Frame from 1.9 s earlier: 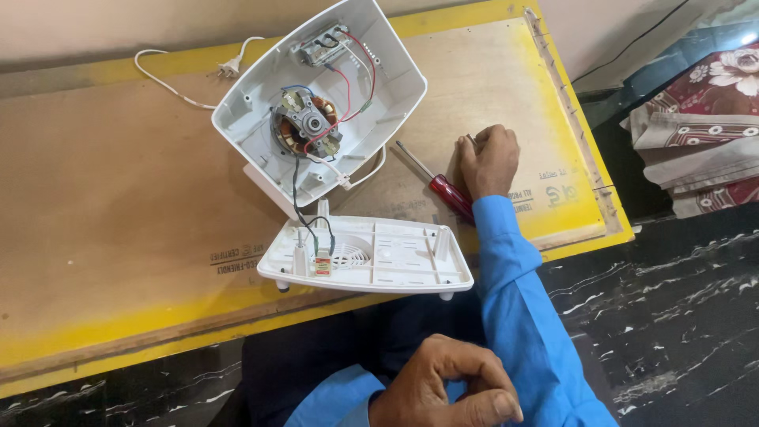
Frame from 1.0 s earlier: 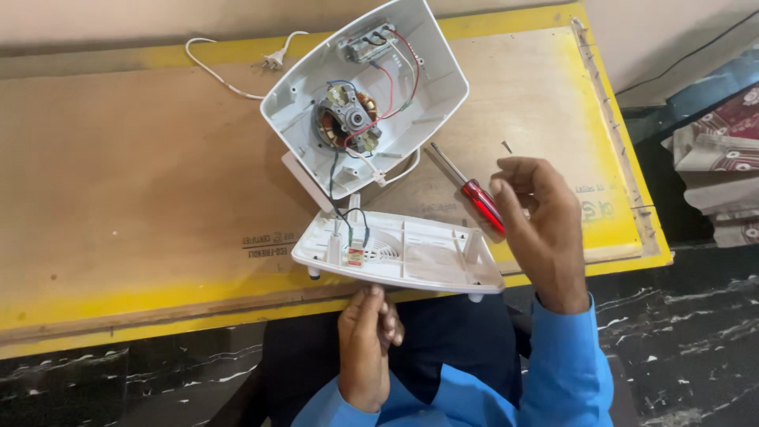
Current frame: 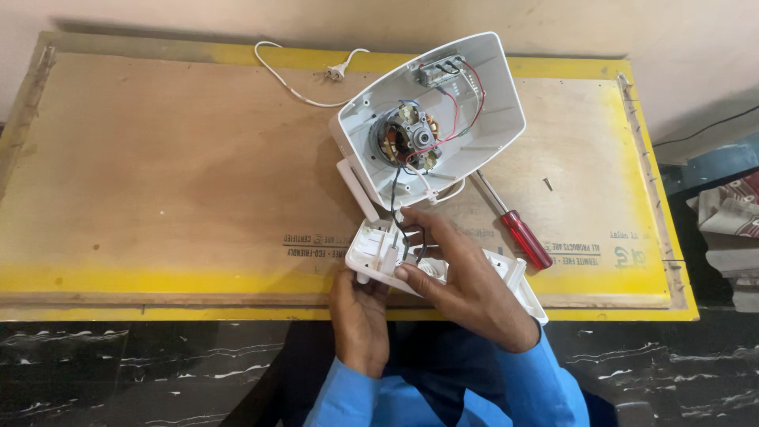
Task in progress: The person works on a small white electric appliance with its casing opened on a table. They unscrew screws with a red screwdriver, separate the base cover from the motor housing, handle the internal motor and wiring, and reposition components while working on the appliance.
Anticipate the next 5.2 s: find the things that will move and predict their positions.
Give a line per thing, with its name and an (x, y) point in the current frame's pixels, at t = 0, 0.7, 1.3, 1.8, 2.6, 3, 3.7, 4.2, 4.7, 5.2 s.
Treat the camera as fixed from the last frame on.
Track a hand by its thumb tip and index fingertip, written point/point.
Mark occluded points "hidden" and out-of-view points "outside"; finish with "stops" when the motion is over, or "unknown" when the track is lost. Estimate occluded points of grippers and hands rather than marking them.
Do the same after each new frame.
white base cover: (441, 268) (443, 270) (445, 270) (445, 270) (445, 270) (445, 270) (445, 270) (445, 270) (452, 273) (462, 276)
small metal screw: hidden hidden hidden hidden (593, 193) (566, 191) stops
left hand: (346, 269)/(362, 251) (350, 273)/(370, 260) (348, 319)/(359, 304) (415, 316)/(422, 267) (479, 346)/(512, 344) (483, 333)/(512, 348) (484, 328)/(511, 356) (431, 321)/(446, 350) (385, 278)/(394, 263) (400, 274)/(409, 257)
right hand: (401, 271)/(406, 212) (404, 275)/(398, 241) (431, 294)/(427, 268) (433, 343)/(434, 321) (593, 194)/(600, 189) (564, 193)/(584, 186) (560, 197)/(588, 186) (570, 204)/(574, 190) (461, 244)/(455, 224) (439, 249)/(430, 223)

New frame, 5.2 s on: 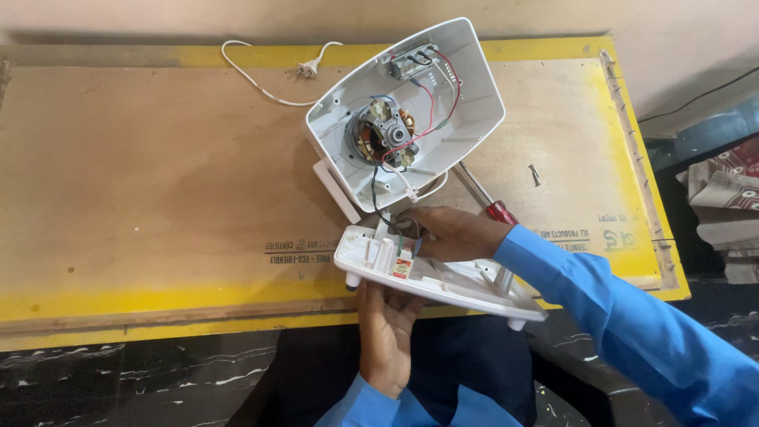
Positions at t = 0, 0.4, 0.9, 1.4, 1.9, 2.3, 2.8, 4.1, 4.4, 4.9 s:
white base cover: (436, 275) (433, 279) (436, 280) (435, 281) (431, 282) (431, 284) (429, 286) (406, 297) stops
small metal screw: hidden hidden hidden hidden hidden hidden hidden (517, 341) (550, 312) (583, 180)
left hand: (369, 280)/(381, 260) (371, 275)/(363, 255) (372, 272)/(363, 253) (369, 272)/(367, 250) (364, 270)/(370, 253) (351, 273)/(362, 258) (376, 284)/(361, 264) (481, 338)/(462, 334) (517, 325)/(501, 310) (447, 290)/(442, 277)
right hand: (410, 250)/(400, 224) (410, 261)/(402, 187) (407, 262)/(399, 202) (404, 260)/(398, 210) (405, 261)/(386, 213) (405, 264)/(387, 214) (407, 265)/(388, 216) (488, 373)/(498, 344) (512, 331)/(522, 310) (576, 187)/(581, 184)

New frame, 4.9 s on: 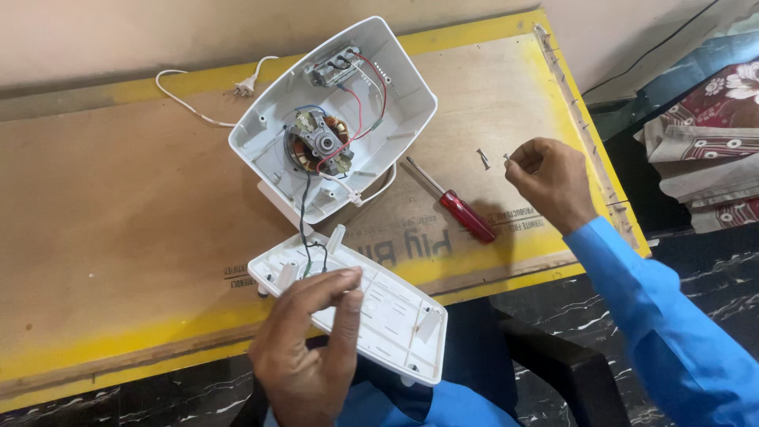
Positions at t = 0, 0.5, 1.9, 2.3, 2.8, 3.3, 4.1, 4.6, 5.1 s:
white motor housing: (333, 122) (333, 122) (332, 123) (333, 124) (336, 132) (348, 142) (360, 139) (346, 139) (352, 140)
white base cover: (351, 306) (351, 306) (351, 306) (352, 290) (363, 263) (378, 264) (382, 255) stops
left hand: (357, 290)/(349, 278) (257, 210)/(239, 188) (250, 164)/(240, 134) (249, 163)/(236, 131) (240, 161)/(234, 129) (239, 157)/(230, 113) (285, 177)/(267, 145) (242, 184)/(244, 155) (275, 188)/(259, 150)
right hand: (510, 165)/(514, 161) (504, 152)/(512, 149) (439, 168)/(442, 148) (426, 381)/(425, 288) (454, 303)/(436, 286) (470, 272)/(446, 251) (487, 266)/(455, 241) (479, 167)/(470, 152) (447, 104)/(426, 110)

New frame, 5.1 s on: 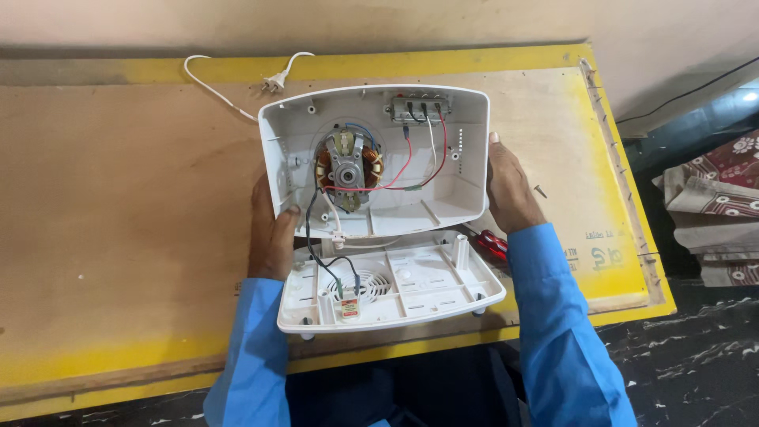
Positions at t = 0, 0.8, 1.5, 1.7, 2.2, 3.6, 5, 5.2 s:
right hand: (486, 143)/(459, 143) (496, 210)/(481, 168) (471, 219)/(460, 179) (469, 217)/(457, 178) (477, 213)/(461, 181) (485, 163)/(474, 141) (465, 186)/(457, 170) (465, 177)/(456, 163)

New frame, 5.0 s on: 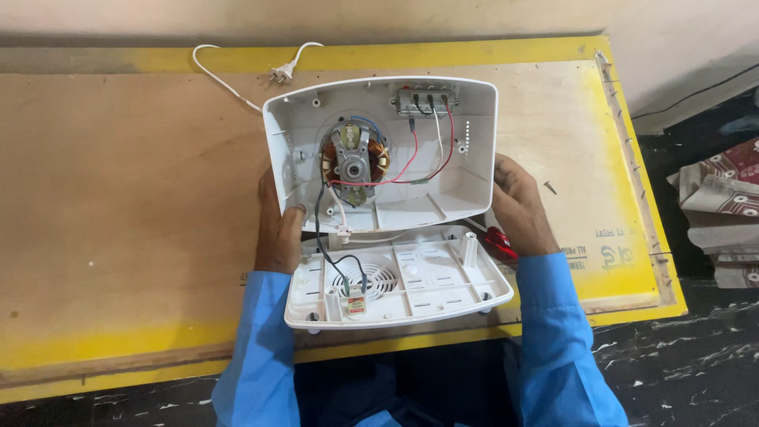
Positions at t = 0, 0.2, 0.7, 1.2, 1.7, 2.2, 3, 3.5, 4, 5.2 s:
left hand: (299, 212)/(285, 163) (299, 210)/(286, 165) (299, 213)/(283, 169) (299, 213)/(284, 171) (299, 213)/(285, 170) (299, 215)/(287, 167) (300, 216)/(288, 168) (300, 217)/(288, 169) (303, 211)/(289, 171) (237, 221)/(263, 179)
right hand: (475, 177)/(467, 161) (475, 167)/(467, 153) (484, 173)/(481, 150) (480, 166)/(479, 140) (490, 152)/(478, 147) (498, 197)/(491, 163) (505, 101)/(483, 108) (500, 88)/(477, 107) (515, 166)/(504, 159) (475, 244)/(486, 225)

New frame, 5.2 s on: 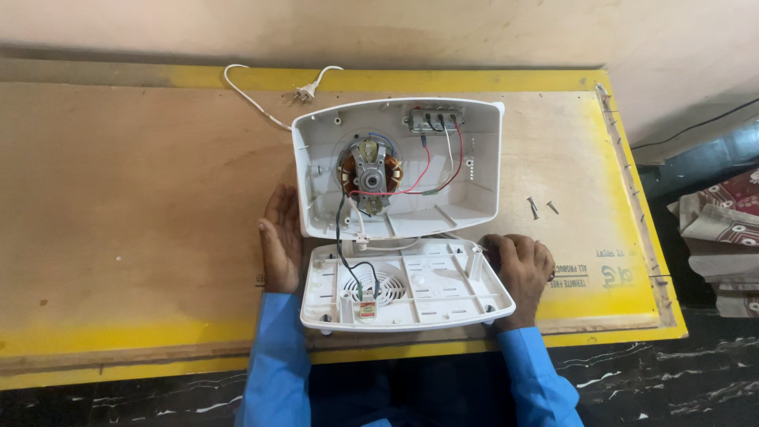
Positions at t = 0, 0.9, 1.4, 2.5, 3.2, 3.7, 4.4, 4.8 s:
left hand: (260, 222)/(284, 186) (302, 275)/(307, 237) (264, 242)/(273, 218) (290, 233)/(290, 219) (336, 376)/(345, 376) outside outside outside
right hand: (480, 255)/(490, 238) (484, 250)/(495, 231) (492, 253)/(501, 236) (492, 256)/(500, 245) stops

